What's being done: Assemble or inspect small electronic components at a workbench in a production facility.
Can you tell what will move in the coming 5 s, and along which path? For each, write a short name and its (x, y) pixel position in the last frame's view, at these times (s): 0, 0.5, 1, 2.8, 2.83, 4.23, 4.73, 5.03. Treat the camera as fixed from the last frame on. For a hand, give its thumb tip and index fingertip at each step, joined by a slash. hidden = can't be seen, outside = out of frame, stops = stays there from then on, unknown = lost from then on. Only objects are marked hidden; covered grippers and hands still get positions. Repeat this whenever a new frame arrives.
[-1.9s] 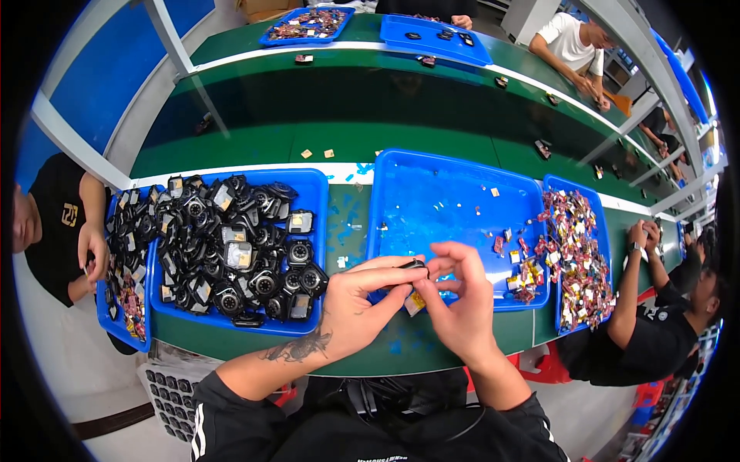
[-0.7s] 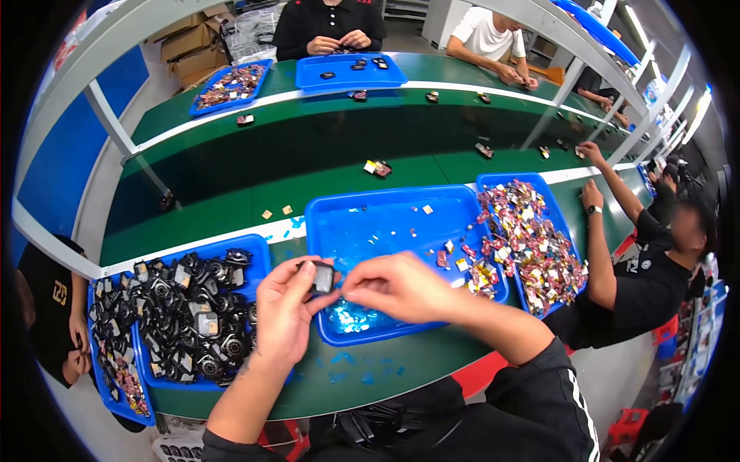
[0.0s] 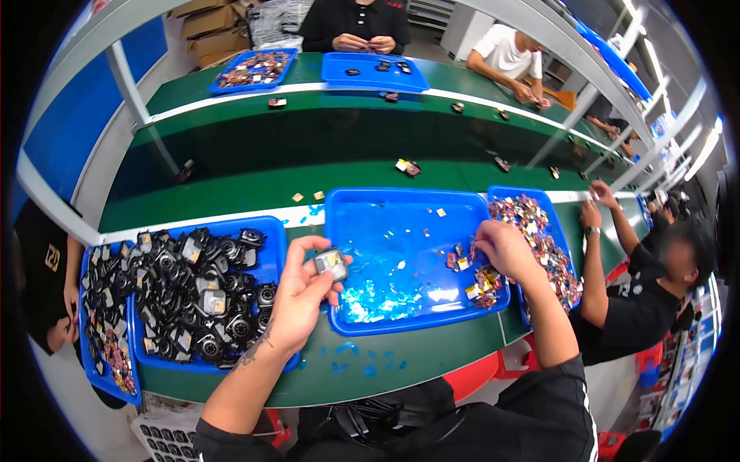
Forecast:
black watch case: (331, 264) (321, 298) (316, 289) (320, 282) (321, 282) (359, 270) (368, 289) (370, 285)
red circuit board with battery: (473, 249) (346, 328) (341, 313) hidden hidden (366, 290) (386, 310) (377, 297)
left hand: (332, 274)/(327, 242) (385, 319)/(386, 304) (382, 310)/(380, 304) (370, 300)/(372, 258) (370, 300)/(371, 258) (365, 287)/(368, 256) (372, 305)/(379, 290) (378, 306)/(381, 284)
right hand: (481, 245)/(483, 242) (392, 308)/(393, 294) (386, 292)/(384, 293) (375, 288)/(376, 280) (376, 288)/(376, 281) (396, 298)/(399, 282) (402, 297)/(404, 291) (393, 301)/(403, 278)

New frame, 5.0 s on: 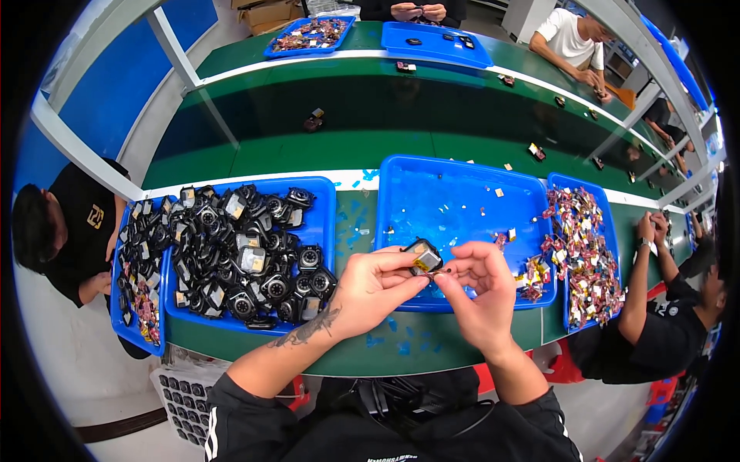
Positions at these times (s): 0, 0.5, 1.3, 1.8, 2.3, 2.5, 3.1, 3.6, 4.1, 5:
black watch case: (423, 256) (396, 252) (444, 140) (460, 132) stops
red circuit board with battery: (430, 270) (393, 260) (439, 137) (457, 128) stops
black watch case: hidden hidden hidden (396, 241) (382, 235) (406, 253) (399, 259) (395, 254) (395, 257) (393, 237)
red circuit board with battery: hidden hidden hidden (505, 251) (509, 247) (474, 281) (451, 273) (435, 275) (429, 291) (442, 268)
left hand: (422, 282)/(429, 259) (425, 280)/(429, 237) (313, 198)/(310, 193) (392, 241)/(396, 219) (397, 263)/(410, 244) (432, 295)/(436, 262) (429, 288)/(430, 271) (421, 280)/(423, 271) (426, 291)/(421, 275) (397, 257)/(399, 214)
right hand: (438, 278)/(453, 255) (435, 268)/(455, 250) (446, 138)/(456, 123) (512, 242)/(513, 233) (516, 253)/(519, 248) (484, 273)/(477, 263) (458, 274)/(462, 265) (441, 287)/(444, 262) (437, 272)/(437, 276) (447, 256)/(444, 242)

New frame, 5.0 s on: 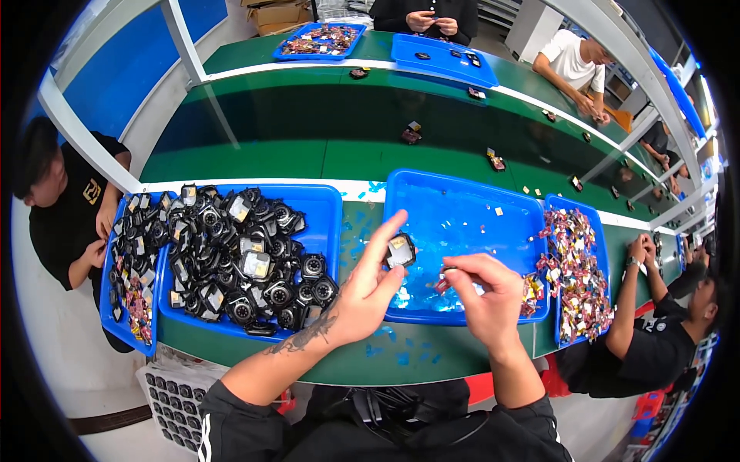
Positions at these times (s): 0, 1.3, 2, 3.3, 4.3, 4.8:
black watch case: (399, 251) (425, 269) (426, 258) (423, 277) (431, 279) (462, 176)
red circuit board with battery: (446, 283) hidden (430, 282) (433, 297) (432, 293) (463, 185)
left hand: (403, 270)/(406, 228) (413, 288)/(427, 255) (409, 278)/(425, 252) (416, 300)/(432, 275) (420, 298)/(434, 274) (305, 264)/(310, 237)
right hand: (451, 271)/(449, 258) (430, 281)/(441, 283) (437, 290)/(442, 276) (441, 293)/(455, 271) (431, 292)/(450, 261) (468, 188)/(469, 163)

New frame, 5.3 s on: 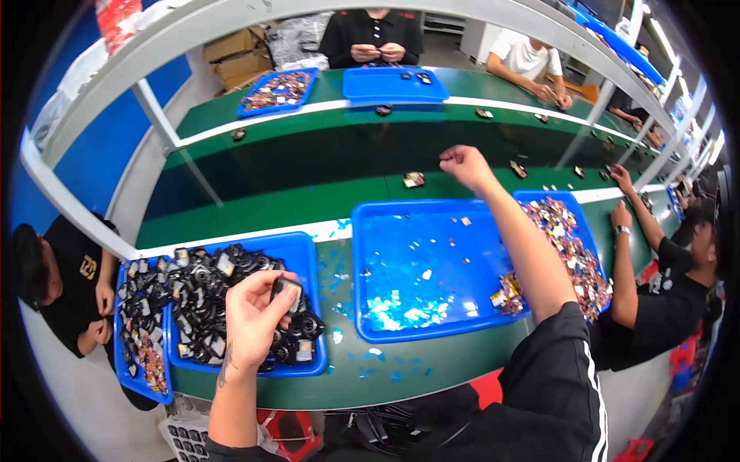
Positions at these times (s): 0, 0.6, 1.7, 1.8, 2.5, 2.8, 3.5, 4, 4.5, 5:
black watch case: (286, 293) (367, 283) stops
bunch of red circuit boards: hidden hidden (569, 259) (569, 259) (569, 259) (569, 259) (568, 264) (555, 203) (471, 241) (464, 238)
left hand: (294, 290)/(292, 282) (374, 290)/(379, 268) (379, 303)/(391, 295) (379, 301)/(391, 293) unknown
right hand: (441, 170)/(442, 164) (507, 234)/(504, 229) (492, 266)/(494, 256) (491, 267)/(495, 254) (547, 281)/(535, 227) (559, 295)/(542, 231) (569, 280)/(556, 258) (559, 222)/(551, 189) (487, 250)/(480, 216) (440, 288)/(437, 275)

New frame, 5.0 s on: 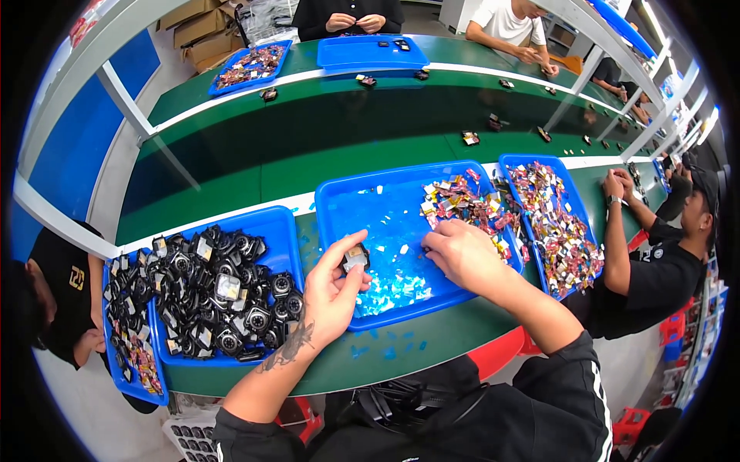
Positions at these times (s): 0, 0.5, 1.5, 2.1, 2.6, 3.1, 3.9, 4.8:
black watch case: (355, 259) (352, 252) (339, 249) (348, 263) (338, 259) (351, 249) (355, 253) (346, 247)
red circuit board with battery: hidden (460, 206) (386, 281) (381, 273) (375, 270) (351, 264) hidden (360, 266)
left hand: (361, 269)/(363, 233) (370, 271)/(380, 253) (384, 274)/(379, 259) (394, 282)/(389, 273) (382, 273)/(383, 268) (366, 265)/(365, 227) (374, 270)/(375, 237) (358, 259)/(356, 224)
right hand: (433, 257)/(429, 243) (472, 212)/(466, 194) (405, 275)/(405, 271) (394, 264)/(403, 262) (399, 263)/(385, 245) (387, 263)/(385, 254) (381, 262)/(377, 256) (389, 267)/(389, 256)

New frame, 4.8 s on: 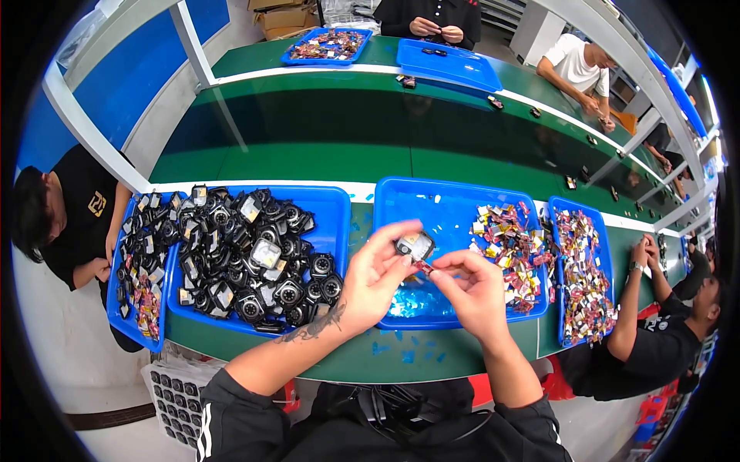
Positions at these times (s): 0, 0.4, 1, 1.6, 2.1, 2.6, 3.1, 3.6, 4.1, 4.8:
black watch case: (415, 246) (421, 266) (423, 256) (423, 267) (416, 268) (433, 154) (451, 157) stops
red circuit board with battery: (424, 268) (434, 285) (434, 264) (427, 271) (409, 268) (429, 148) (448, 154) stops
black watch case: hidden hidden hidden hidden hidden hidden (311, 217) (390, 237) (414, 257) (416, 261)
red circuit board with battery: hidden hidden hidden hidden hidden hidden (476, 292) (458, 289) (439, 285) (437, 284)
left hand: (407, 260)/(413, 226) (424, 283)/(429, 269) (422, 280)/(428, 263) (423, 283)/(431, 253) (418, 274)/(411, 242) (310, 245)/(304, 223) (311, 215)/(314, 190) (397, 235)/(397, 220) (436, 289)/(434, 275) (432, 282)/(438, 285)
right hand: (433, 275)/(436, 265) (446, 275)/(445, 270) (432, 277)/(450, 260) (433, 273)/(448, 256) (425, 274)/(434, 243) (442, 161)/(448, 148) (466, 192)/(466, 188) (464, 307)/(462, 296) (443, 273)/(448, 269) (439, 275)/(432, 264)

